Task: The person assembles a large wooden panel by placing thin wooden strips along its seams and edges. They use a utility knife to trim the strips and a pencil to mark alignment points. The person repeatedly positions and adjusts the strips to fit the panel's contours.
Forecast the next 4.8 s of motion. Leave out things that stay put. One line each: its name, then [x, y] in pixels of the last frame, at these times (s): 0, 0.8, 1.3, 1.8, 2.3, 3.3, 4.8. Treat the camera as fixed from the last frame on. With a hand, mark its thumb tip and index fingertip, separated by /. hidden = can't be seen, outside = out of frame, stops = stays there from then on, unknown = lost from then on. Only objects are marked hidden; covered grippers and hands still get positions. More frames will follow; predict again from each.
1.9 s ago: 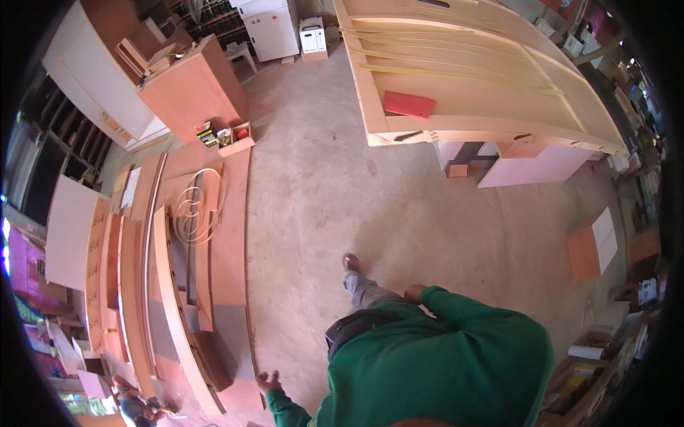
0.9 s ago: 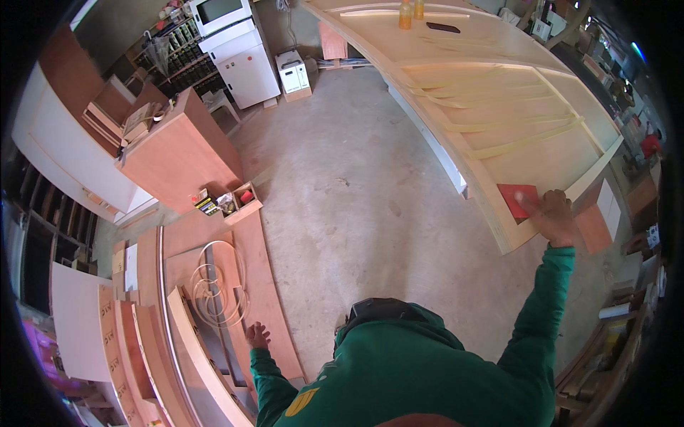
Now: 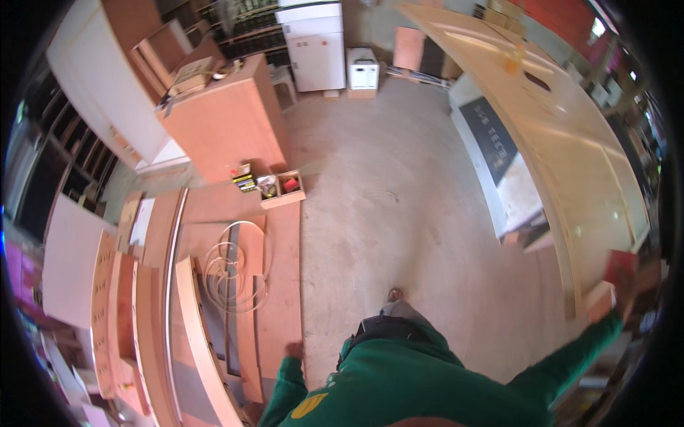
red sandpaper sheet: [620, 267] [376, 133] [339, 75] hidden hidden hidden hidden
thin pale wood veneer strip: hidden hidden hidden [500, 64] [500, 64] [500, 64] [486, 55]
left hand: [298, 342]/[300, 344] [372, 146]/[368, 148] [330, 85]/[334, 82] [231, 83]/[226, 86] [305, 81]/[303, 82] [343, 91]/[342, 93] [458, 47]/[456, 47]
right hand: [610, 266]/[612, 261] [377, 132]/[390, 137] [349, 77]/[351, 77] [387, 139]/[394, 146] [384, 115]/[386, 122] [296, 153]/[294, 160] [362, 203]/[359, 203]

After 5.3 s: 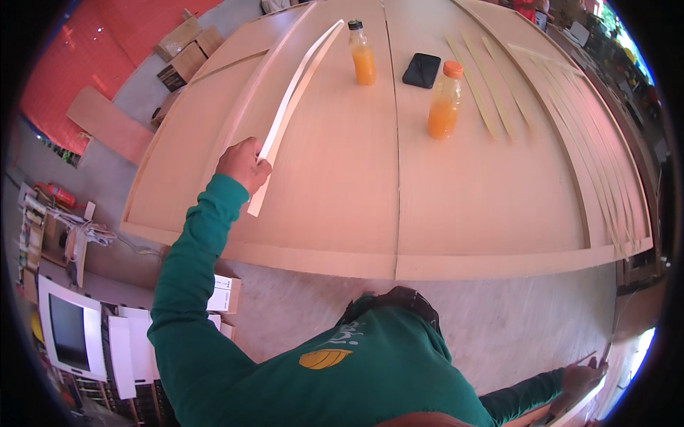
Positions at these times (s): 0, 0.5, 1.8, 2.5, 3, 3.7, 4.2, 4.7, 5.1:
thin pale wood veneer strip: [293, 88] [289, 108] [260, 137] [275, 118] [291, 94] [284, 91] [285, 109] stops
thin pale wood veneer strip: [294, 107] [294, 107] [302, 121] [307, 115] [311, 99] [306, 93] [310, 121] stops
left hand: [263, 163]/[254, 158] [266, 179]/[259, 173] [269, 265]/[267, 256] [257, 229]/[245, 213] [266, 190]/[260, 179] [263, 155]/[257, 152] [120, 235]/[117, 232] [140, 238]/[138, 233] [153, 269]/[153, 260]

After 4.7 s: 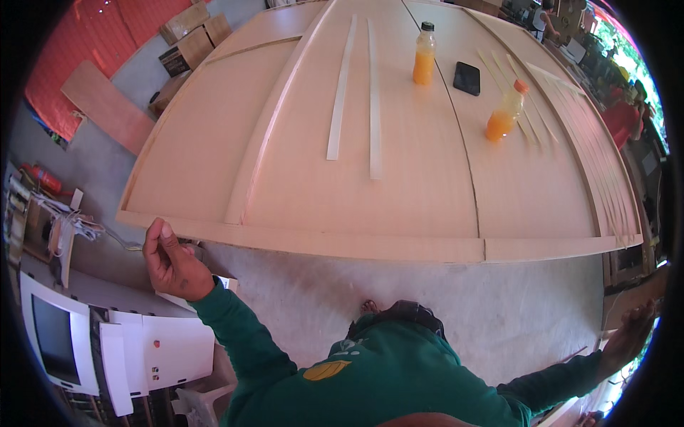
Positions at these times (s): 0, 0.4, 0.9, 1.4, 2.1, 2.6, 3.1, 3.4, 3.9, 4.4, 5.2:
left hand: [161, 228]/[157, 221] [188, 269]/[184, 256] [290, 334]/[270, 331] [463, 273]/[473, 239] [451, 274]/[460, 238] [456, 263]/[460, 239] [455, 264]/[469, 249] [455, 262]/[472, 253] [471, 260]/[462, 243] [253, 313]/[239, 304] [209, 260]/[202, 250]
right hand: [638, 320]/[646, 306] [637, 332]/[637, 319] [625, 357]/[627, 348] [582, 286]/[591, 277] [556, 266]/[562, 232] [566, 258]/[564, 236] [564, 256]/[563, 239] [564, 257]/[564, 242] [579, 252]/[585, 225] [618, 191]/[619, 184] [627, 209]/[628, 201]

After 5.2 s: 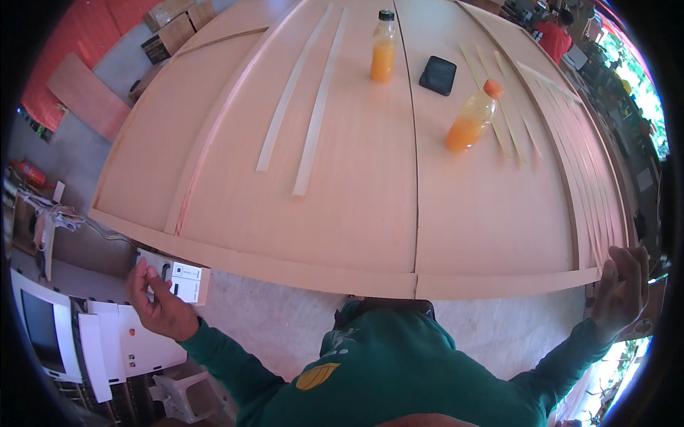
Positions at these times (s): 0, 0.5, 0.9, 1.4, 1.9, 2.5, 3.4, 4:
thin pale wood veneer strip: [290, 85] [290, 85] [290, 85] [290, 85] [290, 85] [283, 89] [292, 132] [307, 113]
left hand: [148, 270]/[143, 260] [146, 254]/[146, 246] [146, 254]/[142, 252] [158, 234]/[151, 232] [263, 152]/[253, 141] [262, 158]/[254, 156] [231, 243]/[231, 226] [266, 240]/[254, 215]
right hand: [613, 261]/[617, 250] [624, 283]/[627, 273] [625, 282]/[629, 272] [622, 271]/[624, 266] [611, 262]/[610, 260] [609, 275]/[607, 274] [602, 253]/[603, 248] [605, 269]/[608, 260]

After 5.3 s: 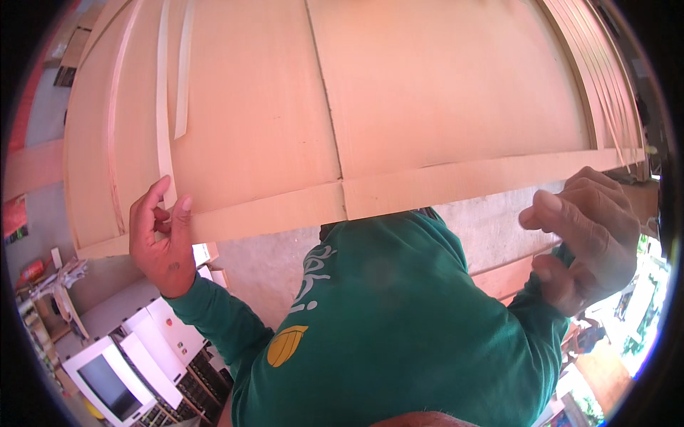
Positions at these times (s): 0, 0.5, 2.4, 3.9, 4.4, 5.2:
thin pale wood veneer strip: [161, 80] [150, 100] [127, 135] [170, 101] [155, 119] [63, 116]
left hand: [186, 198]/[165, 182] [184, 193]/[163, 180] [208, 186]/[180, 172] [195, 198]/[166, 181] [199, 198]/[170, 183] [196, 203]/[158, 190]
right hand: [536, 279]/[533, 202] [554, 205]/[558, 134] unknown

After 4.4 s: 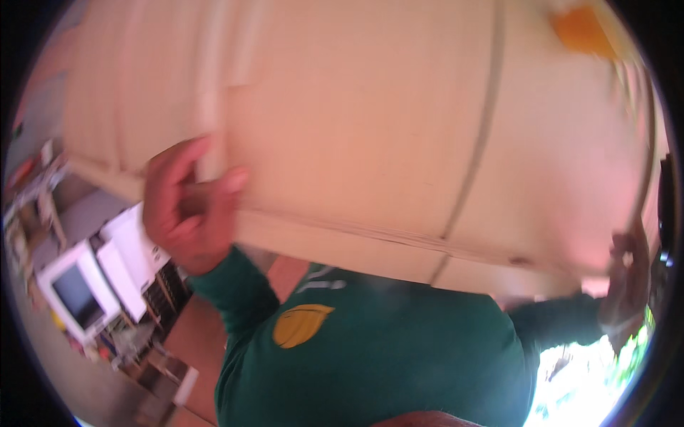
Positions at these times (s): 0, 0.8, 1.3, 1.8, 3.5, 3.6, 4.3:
thin pale wood veneer strip: [210, 75] outside [275, 253] outside [517, 325] [515, 323] [476, 323]
left hand: [239, 167]/[200, 137] [241, 192]/[183, 167] [209, 389]/[193, 393] [459, 388]/[490, 417] [354, 311]/[348, 298] [344, 307]/[336, 293] [184, 197]/[173, 172]
right hand: [626, 262]/[640, 220] [598, 303]/[629, 252] [448, 340]/[521, 377] [453, 370]/[455, 341] [577, 369]/[576, 364] [578, 366]/[577, 359] [548, 307]/[533, 295]

